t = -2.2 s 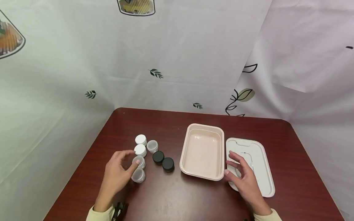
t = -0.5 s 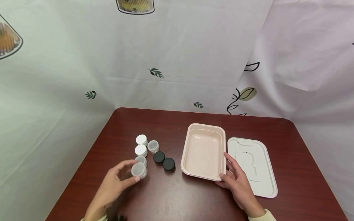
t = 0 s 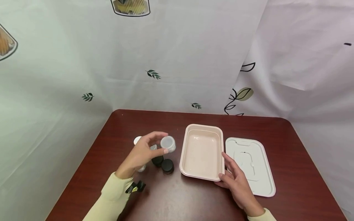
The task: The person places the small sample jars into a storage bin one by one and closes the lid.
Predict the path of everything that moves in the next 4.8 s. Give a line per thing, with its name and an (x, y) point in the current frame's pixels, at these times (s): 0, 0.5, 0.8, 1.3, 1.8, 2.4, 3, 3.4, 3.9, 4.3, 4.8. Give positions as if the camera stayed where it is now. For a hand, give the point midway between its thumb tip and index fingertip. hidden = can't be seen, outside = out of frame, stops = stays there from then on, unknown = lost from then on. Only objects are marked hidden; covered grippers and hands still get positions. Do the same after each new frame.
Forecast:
small translucent jar: (168, 144) (192, 136) (203, 137) (208, 141) stops
left hand: (165, 145) (191, 137) (202, 137) (208, 141) (209, 143) (209, 143) (196, 130) (161, 130) (127, 156) (131, 166) (133, 167)

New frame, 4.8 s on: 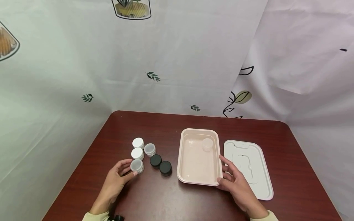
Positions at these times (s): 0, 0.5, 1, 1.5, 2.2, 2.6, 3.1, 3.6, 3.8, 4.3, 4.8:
small translucent jar: (137, 166) (136, 166) (134, 152) (169, 143) (204, 149) (207, 155) stops
left hand: (131, 168) (131, 167) (129, 154) (166, 144) (203, 150) (205, 156) (206, 156) (203, 153) (194, 146) (142, 139) (123, 148)

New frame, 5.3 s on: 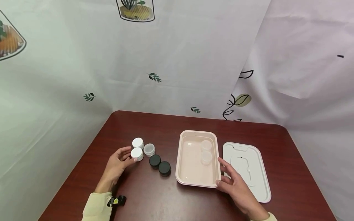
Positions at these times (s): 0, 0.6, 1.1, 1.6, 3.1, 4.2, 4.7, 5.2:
small white jar: (137, 154) (137, 153) (134, 153) (135, 148) (208, 167) stops
left hand: (129, 155) (131, 154) (127, 153) (129, 149) (206, 169) (206, 168) (195, 154) (133, 137)

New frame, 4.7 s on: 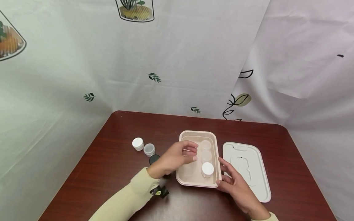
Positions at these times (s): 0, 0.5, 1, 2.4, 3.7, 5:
small white jar: (138, 144) (138, 144) (138, 144) (147, 139) (201, 172) (208, 177)
left hand: (195, 154) (133, 137) (130, 142) (141, 138) (198, 174) (206, 179)

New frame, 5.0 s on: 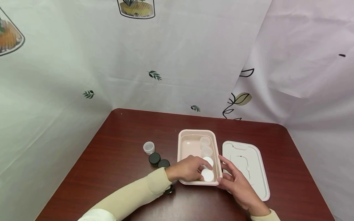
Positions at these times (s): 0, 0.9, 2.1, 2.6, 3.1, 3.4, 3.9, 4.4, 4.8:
small translucent jar: (149, 148) (149, 148) (150, 148) (150, 148) (149, 142) (158, 140) (184, 136) (193, 140) (193, 143)
left hand: (205, 178) (188, 151) (146, 150) (146, 149) (144, 142) (154, 140) (181, 136) (191, 139) (191, 142)

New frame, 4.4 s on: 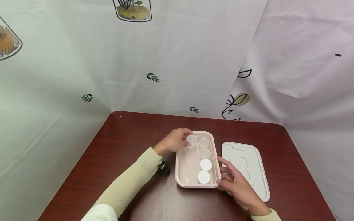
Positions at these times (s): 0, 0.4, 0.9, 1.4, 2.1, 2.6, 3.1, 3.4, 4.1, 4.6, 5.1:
small black jar: (153, 161) (153, 161) (153, 161) (153, 161) (153, 161) (153, 161) (153, 161) (153, 163) (152, 161) (160, 150) (179, 150)
left hand: (190, 141) (190, 143) (188, 147) (188, 147) (181, 136) (155, 142) (151, 160) (152, 164) (149, 161) (158, 150) (177, 150)

